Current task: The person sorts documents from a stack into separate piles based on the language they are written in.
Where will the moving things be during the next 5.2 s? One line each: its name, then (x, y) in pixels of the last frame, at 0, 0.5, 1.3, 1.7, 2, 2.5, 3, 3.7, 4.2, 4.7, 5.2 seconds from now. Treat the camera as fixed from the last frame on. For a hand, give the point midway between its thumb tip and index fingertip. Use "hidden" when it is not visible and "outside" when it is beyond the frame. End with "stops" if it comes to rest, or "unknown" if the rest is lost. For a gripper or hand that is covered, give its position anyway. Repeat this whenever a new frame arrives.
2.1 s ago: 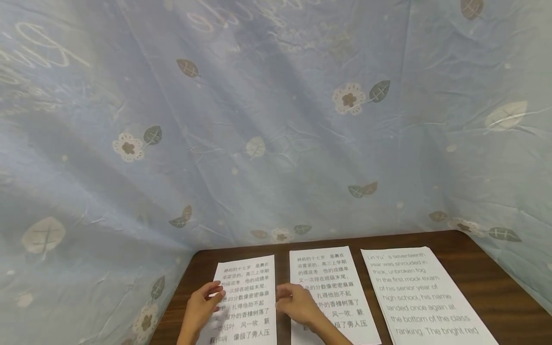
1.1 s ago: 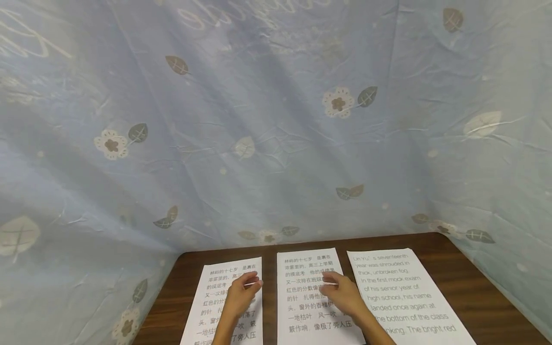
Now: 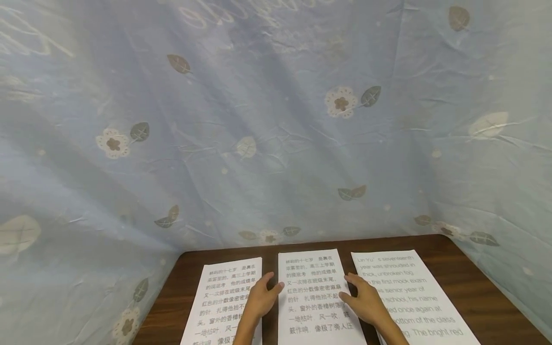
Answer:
white sheet with Chinese text: (317, 297) (317, 297) (317, 298) (317, 298) (318, 298) (316, 297) (318, 294) (316, 290) (311, 289) (297, 288) (279, 291)
left hand: (277, 276) (279, 278) (285, 286) (285, 285) (285, 284) (285, 282) (283, 281) (280, 278) (271, 277) (258, 278) (242, 280)
right hand: (340, 283) (341, 286) (341, 292) (341, 291) (340, 290) (340, 286) (342, 284) (344, 280) (341, 282) (329, 283) (312, 287)

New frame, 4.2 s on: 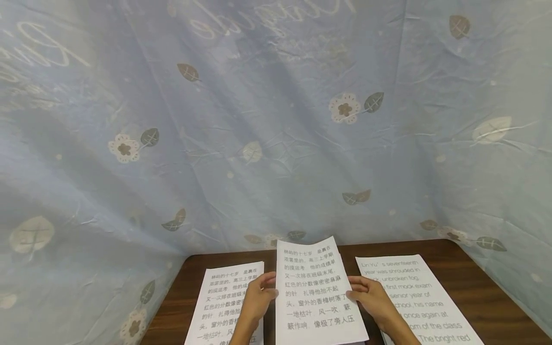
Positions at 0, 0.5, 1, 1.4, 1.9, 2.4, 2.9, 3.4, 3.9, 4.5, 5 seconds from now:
white sheet with Chinese text: (316, 292) (301, 292) (283, 294) (272, 296) (258, 300) (243, 303) (234, 308) (229, 309) stops
left hand: (276, 280) (263, 281) (247, 283) (237, 285) (223, 291) (208, 295) (200, 301) (197, 301) (196, 302) (200, 291) (227, 285)
right hand: (345, 285) (334, 286) (317, 290) (306, 293) (293, 293) (277, 298) (266, 304) (261, 305) (260, 305) (271, 299) (303, 293)

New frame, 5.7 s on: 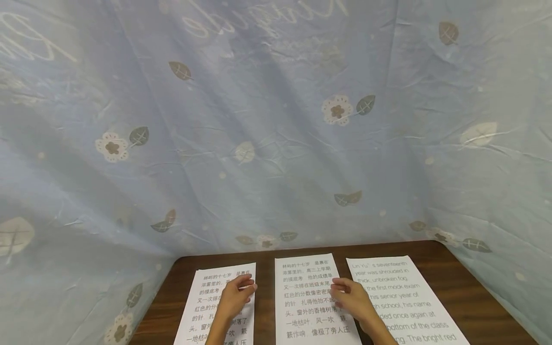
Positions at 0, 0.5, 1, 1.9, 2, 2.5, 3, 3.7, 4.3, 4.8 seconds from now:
white sheet with Chinese text: (313, 301) (313, 301) (313, 301) (313, 301) (313, 301) (312, 301) (311, 300) (305, 297) (288, 297) (273, 300)
left hand: (254, 279) (267, 277) (274, 277) (279, 287) (280, 288) (281, 287) (281, 285) (272, 283) (253, 284) (238, 288)
right hand: (330, 285) (341, 281) (342, 284) (338, 293) (338, 294) (336, 290) (334, 287) (331, 288) (318, 290) (304, 293)

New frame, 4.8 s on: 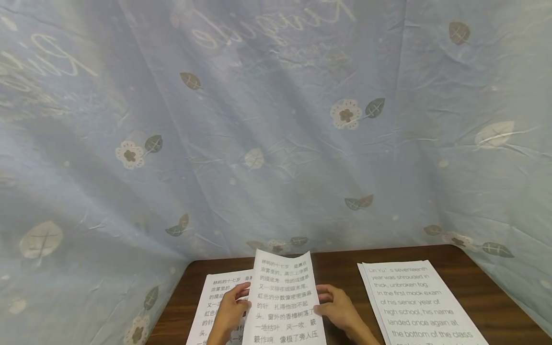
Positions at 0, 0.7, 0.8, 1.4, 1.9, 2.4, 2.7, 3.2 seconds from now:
white sheet with Chinese text: (284, 304) (261, 309) (258, 310) (240, 314) (232, 315) stops
left hand: (250, 291) (227, 299) (224, 300) (207, 306) (201, 307) (199, 309) (200, 307) (196, 302)
right hand: (315, 297) (295, 302) (292, 302) (272, 304) (264, 306) stops

